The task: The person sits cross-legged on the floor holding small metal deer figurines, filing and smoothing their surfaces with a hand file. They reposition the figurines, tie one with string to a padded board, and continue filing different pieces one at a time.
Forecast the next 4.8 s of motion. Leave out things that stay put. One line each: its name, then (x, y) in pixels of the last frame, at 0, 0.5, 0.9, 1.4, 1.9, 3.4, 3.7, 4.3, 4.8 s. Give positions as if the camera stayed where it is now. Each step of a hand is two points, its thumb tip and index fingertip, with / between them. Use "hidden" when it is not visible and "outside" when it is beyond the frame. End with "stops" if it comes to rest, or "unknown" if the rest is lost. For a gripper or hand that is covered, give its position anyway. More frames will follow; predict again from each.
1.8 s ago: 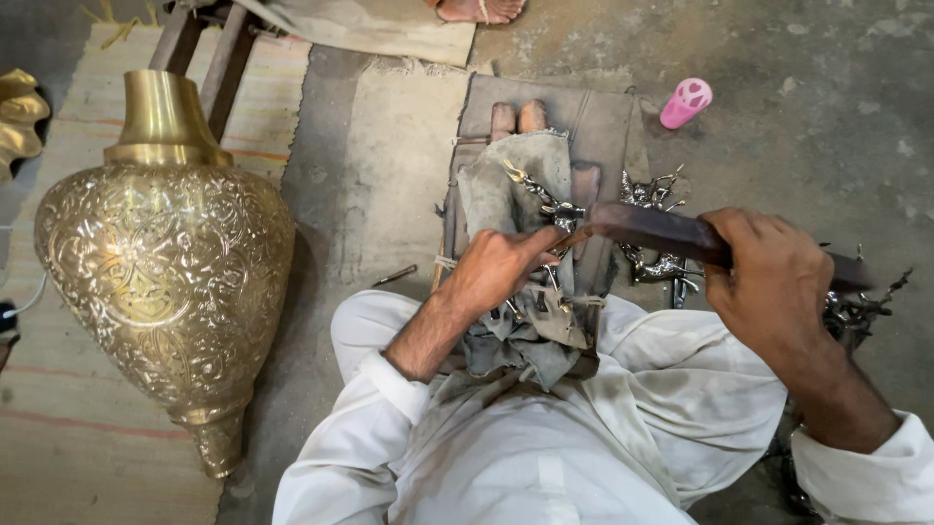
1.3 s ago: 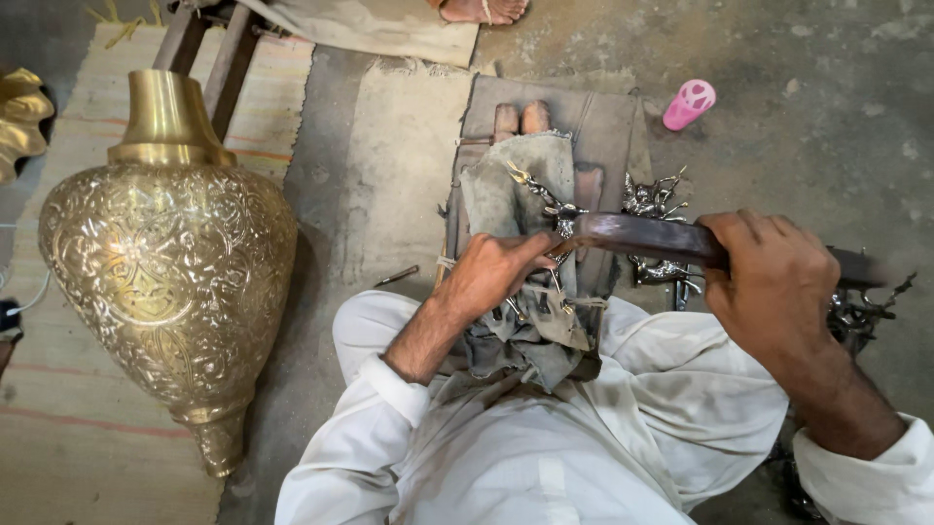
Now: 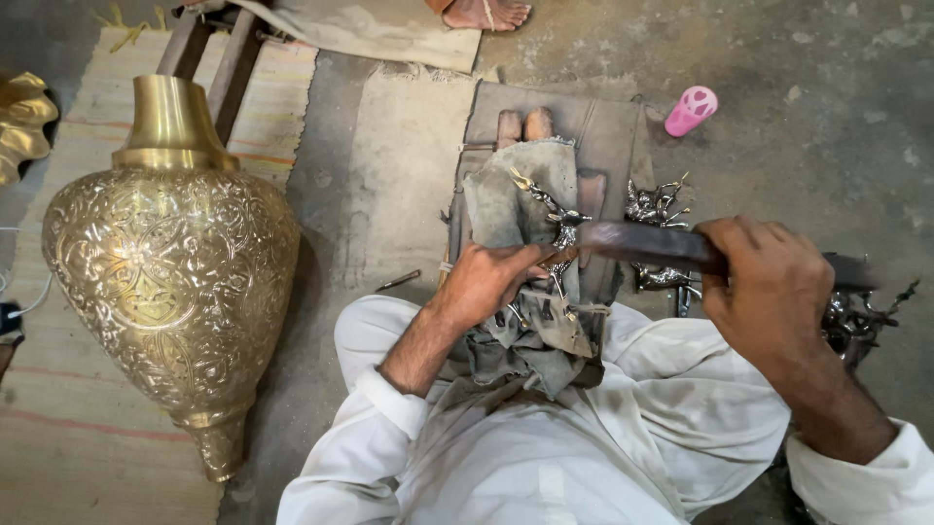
dark wooden striking stick: (722, 254) (714, 244) (695, 251) hidden hidden hidden hidden hidden hidden
small wooden-handled chisel: (558, 260) (556, 251) (442, 215) (406, 216) (375, 217) (492, 297) (499, 306) (504, 302) (478, 336)
metal deer figurine: (547, 280) (547, 280) (547, 280) (547, 280) (547, 280) (522, 297) (521, 308) (560, 288) (529, 264)
grey tying string: (588, 309) (588, 309) (588, 309) (490, 287) (466, 275) (520, 372) stops
left hand: (528, 271)/(547, 248) (537, 271)/(541, 250) (455, 234)/(453, 213) (476, 235)/(480, 229) (396, 188)/(392, 213) (503, 305)/(507, 280) (495, 323)/(508, 287) (496, 334)/(505, 288) (504, 351)/(489, 328)
right hand: (708, 266)/(703, 234) (700, 260)/(700, 223) (685, 295)/(700, 270) (569, 336)/(583, 316) (571, 334)/(583, 336) (587, 293)/(573, 279) (569, 305)/(567, 276) (583, 288)/(557, 283) (545, 279)/(516, 276)

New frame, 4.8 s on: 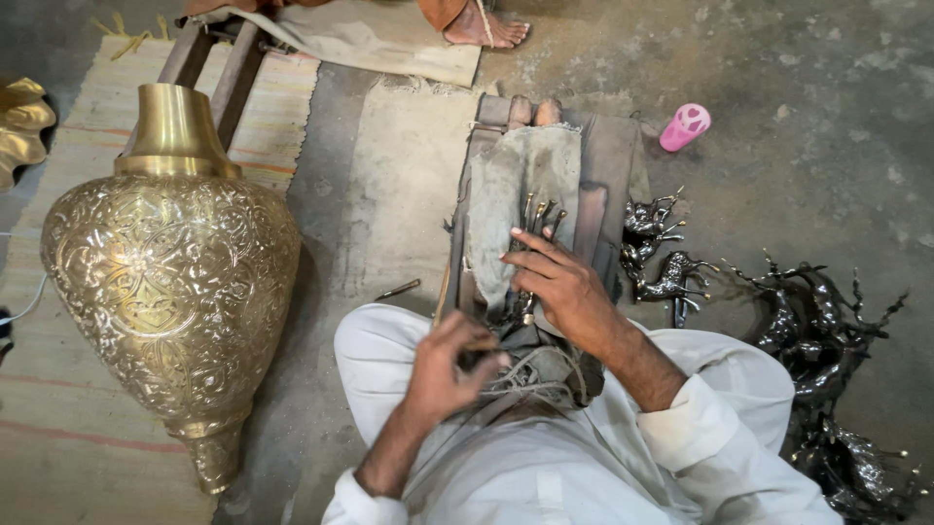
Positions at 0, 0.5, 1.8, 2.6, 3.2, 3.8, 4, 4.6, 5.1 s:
small wooden-handled chisel: (479, 346) (503, 384) (463, 273) hidden hidden (410, 245) (488, 299) (493, 298) (450, 268)
grey tying string: (533, 376) (509, 364) (532, 305) (487, 299) (499, 294) (498, 292) (527, 308) (528, 318) (524, 315)
left hand: (505, 360)/(490, 337) (499, 392)/(509, 367) (461, 276)/(472, 264) (469, 295)/(478, 278) (484, 247)/(470, 242) (440, 246)/(438, 243) (504, 323)/(499, 291) (509, 319)/(509, 300) (443, 294)/(455, 272)
right hand: (545, 289)/(517, 286) (535, 366)/(530, 326) (575, 362)/(578, 347) (499, 345)/(529, 292) (503, 342)/(546, 297) (516, 337)/(540, 305) (523, 329)/(533, 306) (527, 327)/(534, 314) (617, 262)/(616, 257)

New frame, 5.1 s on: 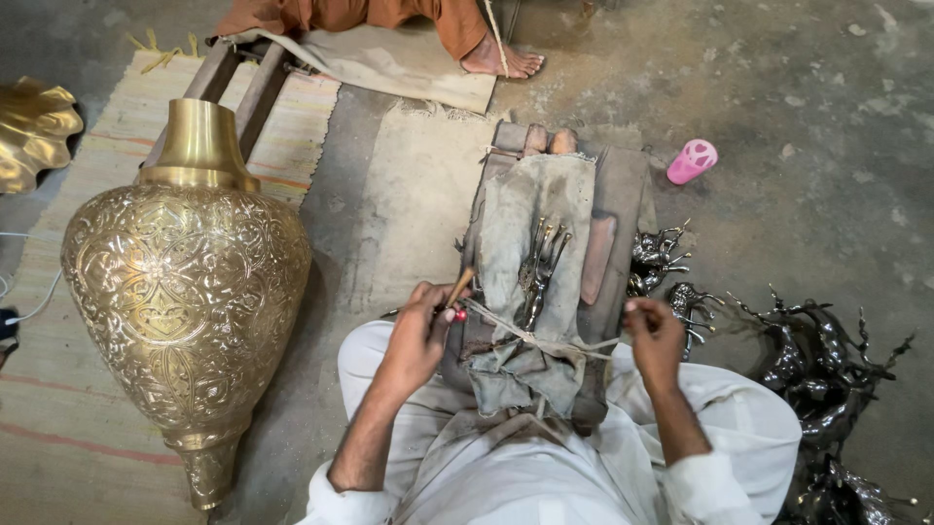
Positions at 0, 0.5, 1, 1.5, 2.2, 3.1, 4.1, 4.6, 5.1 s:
dark wooden striking stick: hidden hidden (673, 344) (682, 296) (703, 206) (703, 190) (699, 208) (712, 221) (704, 222)
small wooden-handled chisel: (458, 289) (427, 277) (508, 229) (545, 229) (555, 235) (557, 240) stops
left hand: (450, 314)/(463, 293) (454, 300)/(442, 270) (525, 265)/(523, 237) (553, 266)/(541, 239) (555, 268)/(545, 240) (555, 273)/(545, 247) (554, 276)/(546, 245) (557, 278)/(555, 247) (552, 280)/(544, 247)
right hand: (624, 291)/(624, 285) (569, 323)/(570, 313) (655, 314)/(643, 309) (666, 314)/(653, 294) (680, 225)/(673, 192) (697, 225)/(701, 189) (697, 226)/(695, 184) (698, 236)/(689, 197) (693, 234)/(687, 194)

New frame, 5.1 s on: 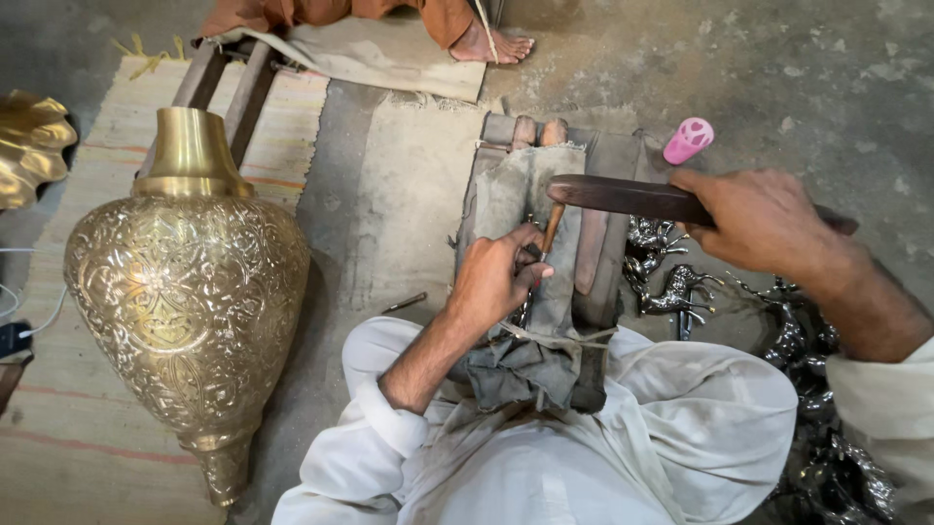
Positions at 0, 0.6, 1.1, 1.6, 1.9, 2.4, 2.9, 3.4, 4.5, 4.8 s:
dark wooden striking stick: (698, 206) (698, 175) (692, 187) (701, 178) (694, 189) (703, 215) (706, 223) (708, 236) (690, 217) (710, 236)
small wooden-handled chisel: (550, 236) (554, 240) (546, 244) (554, 248) (546, 248) (550, 255) (545, 264) (547, 274) stops
left hand: (547, 270)/(538, 238) (548, 275)/(543, 254) (546, 277)/(536, 255) (549, 280)/(546, 257) (548, 278)/(538, 250) (548, 282)/(541, 262) (548, 285)/(534, 269) (535, 290)/(541, 273) (538, 299)/(535, 277) (541, 303)/(533, 276)
right hand: (686, 218)/(680, 178) (689, 219)/(690, 181) (685, 217)/(682, 181) (697, 229)/(695, 196) (697, 227)/(703, 191) (702, 235)/(704, 196) (698, 240)/(699, 202) (700, 250)/(696, 215) (695, 249)/(690, 214) (709, 258)/(689, 215)

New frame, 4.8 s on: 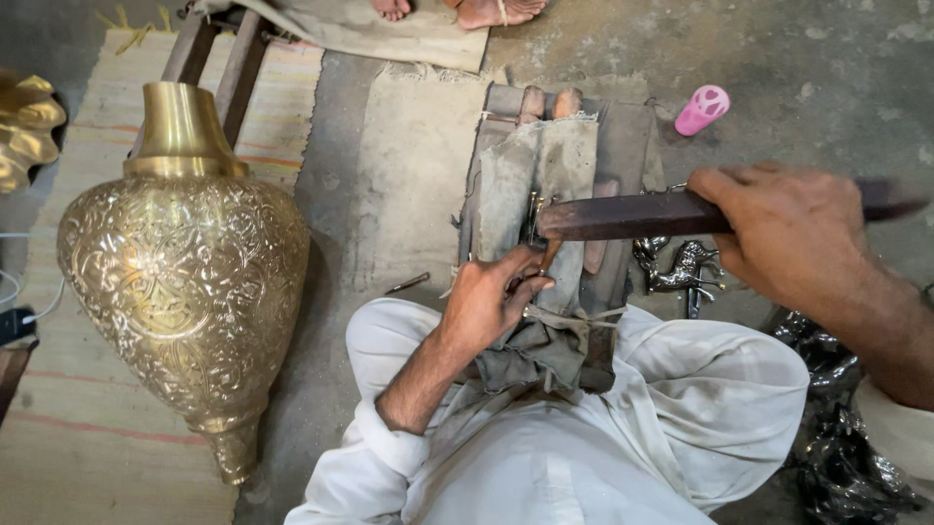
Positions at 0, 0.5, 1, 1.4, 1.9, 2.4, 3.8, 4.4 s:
small wooden-handled chisel: (549, 258) (555, 263) (553, 260) (474, 246) (507, 313) hidden (494, 254) (513, 285)
metal deer figurine: (533, 242) (533, 242) (533, 242) (533, 242) (533, 242) (530, 255) (589, 348) (530, 345)
grey tying string: (553, 318) (553, 318) (553, 318) (553, 318) (562, 314) (515, 326) (513, 279) (567, 312)
left hand: (548, 283)/(539, 255) (539, 285)/(547, 261) (544, 283)/(541, 264) (492, 265)/(486, 254) (516, 323)/(501, 314) (509, 373)/(505, 340) (504, 272)/(503, 247) (521, 313)/(513, 294)
right hand: (724, 234)/(704, 189) (723, 238)/(714, 188) (716, 230)/(715, 181) (720, 272)/(733, 255) (645, 321)/(642, 305) (540, 309)/(500, 277) (647, 322)/(633, 305) (523, 372)/(541, 336)

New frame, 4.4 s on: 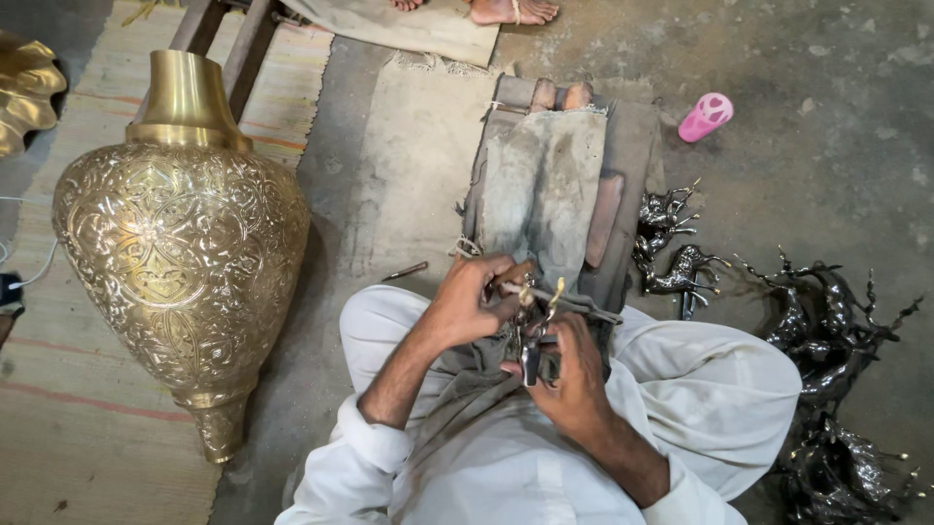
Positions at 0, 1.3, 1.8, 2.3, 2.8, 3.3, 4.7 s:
dark wooden striking stick: hidden hidden hidden (683, 285) (736, 263) (734, 279) (742, 312)
small wooden-handled chisel: (512, 276) (449, 285) (509, 298) (529, 305) (536, 305) (528, 314) (536, 332)
metal deer figurine: (531, 324) (518, 296) stops
grey tying string: (566, 302) (532, 295) (561, 301) stops
left hand: (519, 304)/(512, 285) (459, 300)/(462, 282) (521, 326)/(517, 293) (513, 321)/(526, 292) (507, 331)/(533, 297) (511, 331)/(530, 307) (510, 356)/(540, 325)
right hand: (517, 363)/(537, 328) (640, 276)/(642, 270) (575, 274)/(563, 271) (662, 274)/(649, 257) (728, 300)/(695, 229) (721, 309)/(692, 242) (725, 332)/(705, 281)

